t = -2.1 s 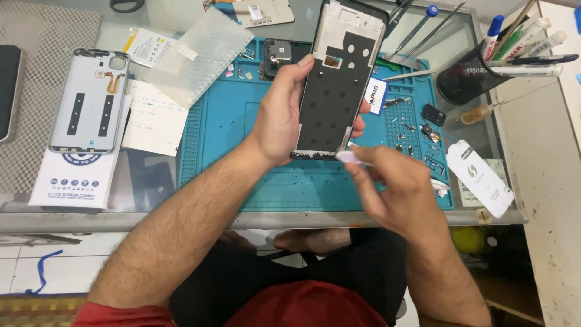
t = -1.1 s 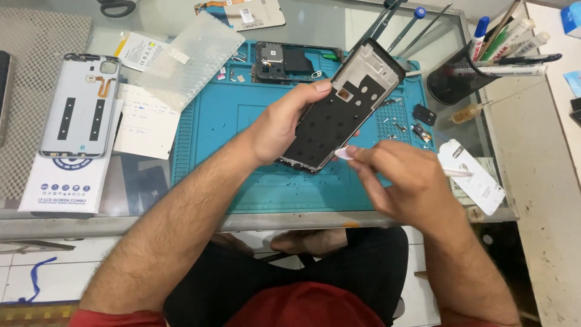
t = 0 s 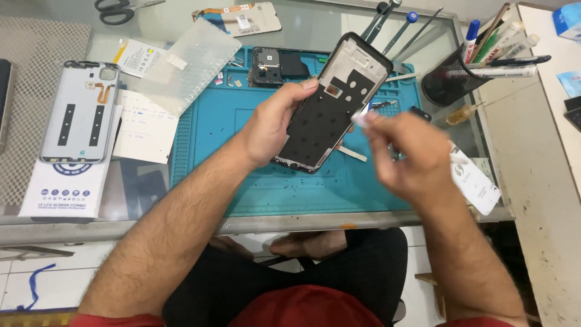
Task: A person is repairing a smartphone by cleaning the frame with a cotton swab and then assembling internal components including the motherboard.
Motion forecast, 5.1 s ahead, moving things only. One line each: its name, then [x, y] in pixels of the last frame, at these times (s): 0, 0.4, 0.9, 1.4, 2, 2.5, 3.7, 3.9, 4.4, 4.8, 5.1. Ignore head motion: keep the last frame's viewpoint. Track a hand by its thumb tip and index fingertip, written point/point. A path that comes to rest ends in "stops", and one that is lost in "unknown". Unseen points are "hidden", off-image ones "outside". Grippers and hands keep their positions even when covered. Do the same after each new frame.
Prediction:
black and silver phone frame: [332, 104] [332, 108] [332, 110] [328, 129] [343, 76] [291, 85] [287, 88] stops
white and purple toothbrush: [390, 136] [437, 96] [433, 94] [432, 116] [409, 141] [374, 164] [330, 205] [358, 172] [327, 203] [352, 199] [336, 207]
left hand: [312, 83]/[346, 109] [312, 84]/[353, 103] [311, 85]/[354, 103] [327, 103]/[347, 137] [250, 71]/[343, 67] [241, 55]/[336, 68] [244, 60]/[329, 77] [242, 60]/[329, 75] [246, 66]/[331, 75] [243, 72]/[334, 80] [242, 71]/[326, 71]
right hand: [365, 131]/[366, 125] [406, 94]/[411, 86] [403, 97]/[409, 90] [374, 153]/[397, 85] [338, 148]/[380, 107] [362, 162]/[359, 140] [311, 188]/[306, 172] [338, 168]/[341, 153] [302, 192]/[300, 175] [322, 186]/[326, 151] [308, 194]/[306, 162]

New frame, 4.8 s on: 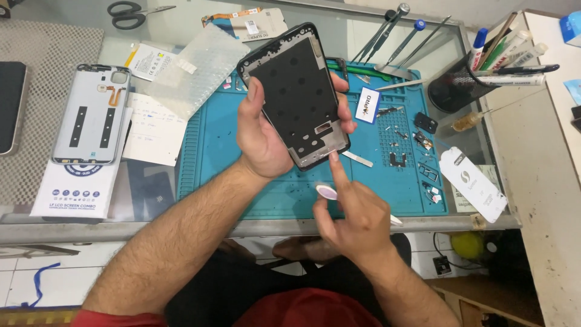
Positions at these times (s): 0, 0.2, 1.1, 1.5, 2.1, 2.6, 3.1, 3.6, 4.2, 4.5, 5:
black and silver phone frame: [294, 95] [294, 95] [291, 94] [293, 95] [311, 107] [320, 114] [328, 134] [331, 140] [329, 139] [328, 135] [325, 126]
white and purple toothbrush: [358, 205] [342, 212] [348, 210] [376, 199] [380, 200] [389, 197] [428, 150] [429, 148] [391, 193] [385, 198] [372, 208]
left hand: [254, 81]/[343, 89] [254, 80]/[336, 81] [246, 70]/[339, 83] [249, 66]/[341, 84] [268, 57]/[352, 98] [291, 70]/[356, 102] [330, 89]/[373, 114] [340, 99]/[376, 121] [337, 95]/[373, 116] [333, 89]/[373, 110] [317, 78]/[364, 93]
right hand: [328, 191]/[333, 157] [314, 199]/[312, 168] [309, 193]/[308, 175] [344, 175]/[339, 161] [349, 176]/[348, 161] [357, 199]/[376, 170] [411, 142]/[420, 131] [398, 142]/[402, 135] [352, 183]/[352, 175] [343, 190]/[342, 182] [326, 197]/[335, 175]

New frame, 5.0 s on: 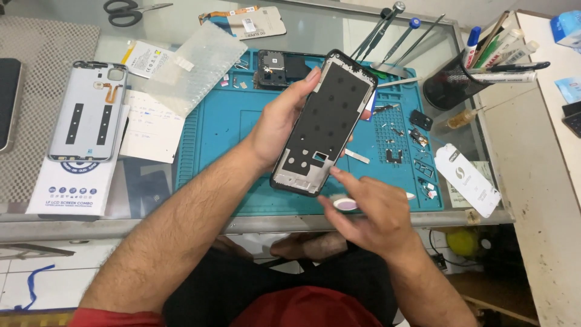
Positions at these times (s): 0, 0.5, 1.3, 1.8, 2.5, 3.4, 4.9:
black and silver phone frame: [324, 123] [325, 120] [313, 107] [303, 92] [290, 78] [306, 115] [301, 133]
white and purple toothbrush: [372, 201] [359, 211] [461, 136] [515, 39] [515, 40] [494, 49] hidden
flat metal scalpel: [353, 155] [353, 155] [353, 155] [353, 155] [353, 155] [337, 146] hidden
left hand: [316, 75]/[363, 89] [314, 71]/[364, 88] [297, 70]/[343, 75] [288, 57]/[326, 69] [276, 44]/[312, 67] [305, 122]/[317, 104] [301, 131]/[311, 113]
right hand: [325, 193]/[335, 171] [321, 202]/[321, 188] [468, 127]/[445, 112] [564, 7]/[543, 18] [511, 27]/[524, 33] [339, 148]/[331, 141] [300, 159]/[284, 161]

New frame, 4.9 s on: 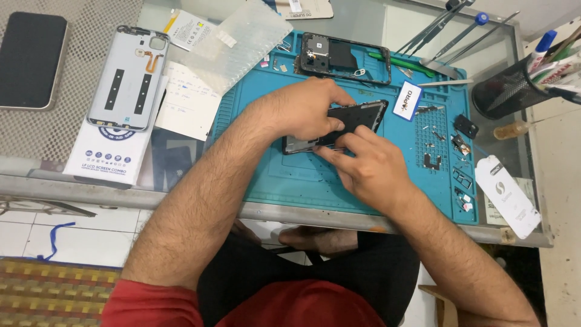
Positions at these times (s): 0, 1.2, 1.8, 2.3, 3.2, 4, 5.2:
black and silver phone frame: [340, 125] [341, 125] [342, 125] [341, 125] [374, 93] [386, 75] [391, 85]
flat metal scalpel: hidden hidden hidden hidden [376, 147] [380, 158] [395, 158]
left hand: [342, 124]/[353, 106] [343, 125]/[357, 109] [344, 127]/[355, 109] [343, 126]/[355, 109] [372, 93]/[388, 80] [376, 78]/[382, 45] [384, 93]/[389, 57]
right hand: [337, 154]/[320, 153] [327, 157]/[308, 154] [321, 160]/[305, 154] [321, 160]/[305, 154] [360, 143]/[353, 138] [358, 154]/[360, 141] [365, 154]/[366, 155]

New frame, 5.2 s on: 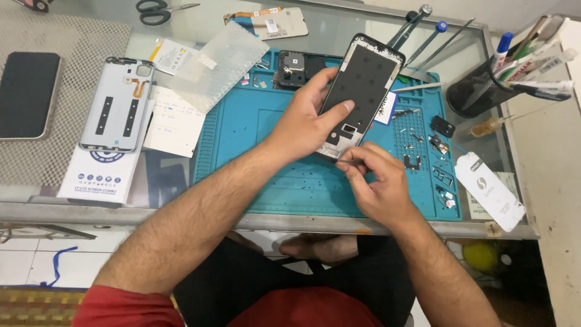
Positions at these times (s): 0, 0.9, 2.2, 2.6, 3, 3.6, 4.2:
black and silver phone frame: [357, 96] [323, 73] [347, 111] [349, 115] [347, 117] [336, 126] [301, 80]
flat metal scalpel: [350, 163] [412, 86] [444, 83] stops
thin metal pry tool: [418, 87] [418, 87] [418, 87] [418, 87] [418, 87] [412, 88] [407, 85]
left hand: [351, 104]/[353, 71] [312, 53]/[315, 25] [349, 103]/[357, 98] [351, 105]/[359, 100] [354, 100]/[356, 98] [351, 100]/[350, 94] [300, 50]/[291, 40]
right hand: [339, 162]/[340, 162] [416, 83]/[406, 82] [374, 98]/[383, 80] [365, 103]/[367, 95] [364, 105]/[365, 102] [415, 84]/[410, 79] [411, 80]/[403, 84]

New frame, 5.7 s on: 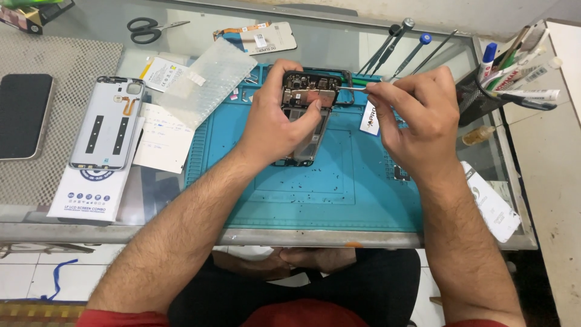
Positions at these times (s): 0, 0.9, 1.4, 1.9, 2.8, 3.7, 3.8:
thin metal pry tool: [368, 90] [363, 91] [364, 93] [363, 95] [376, 82] [392, 94] [387, 95]
left hand: [318, 102]/[306, 80] [320, 107]/[310, 82] [321, 107]/[310, 82] [321, 107]/[311, 82] [320, 105]/[310, 82] [324, 100]/[297, 67] [324, 94]/[301, 67]
right hand: [371, 88]/[370, 85] [363, 93]/[365, 89] [366, 92]/[368, 93] [365, 96]/[364, 93] [380, 86]/[381, 73] [396, 87]/[396, 77] [394, 74]/[411, 63]

